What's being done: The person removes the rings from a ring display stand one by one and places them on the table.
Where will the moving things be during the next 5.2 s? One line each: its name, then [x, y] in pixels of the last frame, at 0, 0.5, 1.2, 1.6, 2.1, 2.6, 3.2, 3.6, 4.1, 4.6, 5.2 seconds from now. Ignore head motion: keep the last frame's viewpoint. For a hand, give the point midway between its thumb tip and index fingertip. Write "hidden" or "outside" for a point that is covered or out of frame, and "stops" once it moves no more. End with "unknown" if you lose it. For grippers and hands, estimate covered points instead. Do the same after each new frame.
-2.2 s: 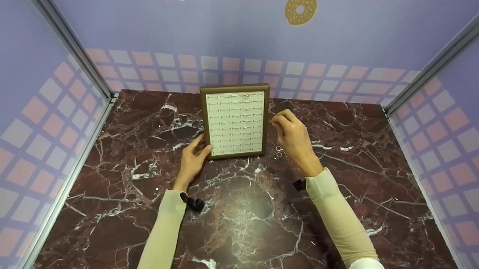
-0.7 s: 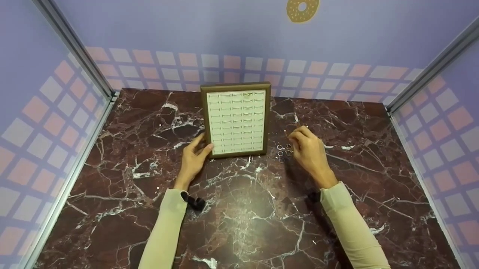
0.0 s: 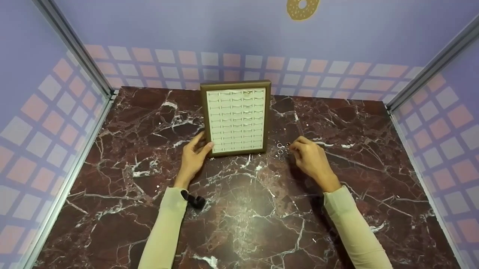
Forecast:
right hand: [289, 147] [289, 155] [289, 157] [286, 147] [272, 128] [259, 105] [249, 93] [247, 90] [247, 90] [249, 91] [253, 94]

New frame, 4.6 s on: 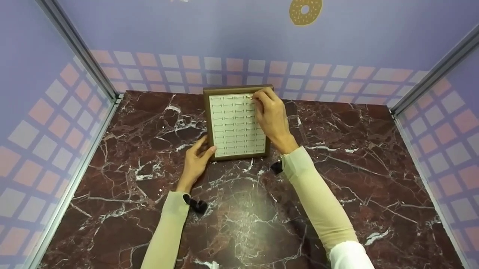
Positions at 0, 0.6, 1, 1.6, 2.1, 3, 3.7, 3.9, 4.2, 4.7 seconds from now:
gold ornate ring: [251, 97] [254, 100] [263, 104] [277, 112] [287, 119] [299, 131] [301, 149] [300, 152] [300, 158] [300, 162]
right hand: [252, 95] [256, 98] [264, 102] [279, 110] [288, 117] [300, 129] [302, 146] [302, 150] [302, 156] [301, 160]

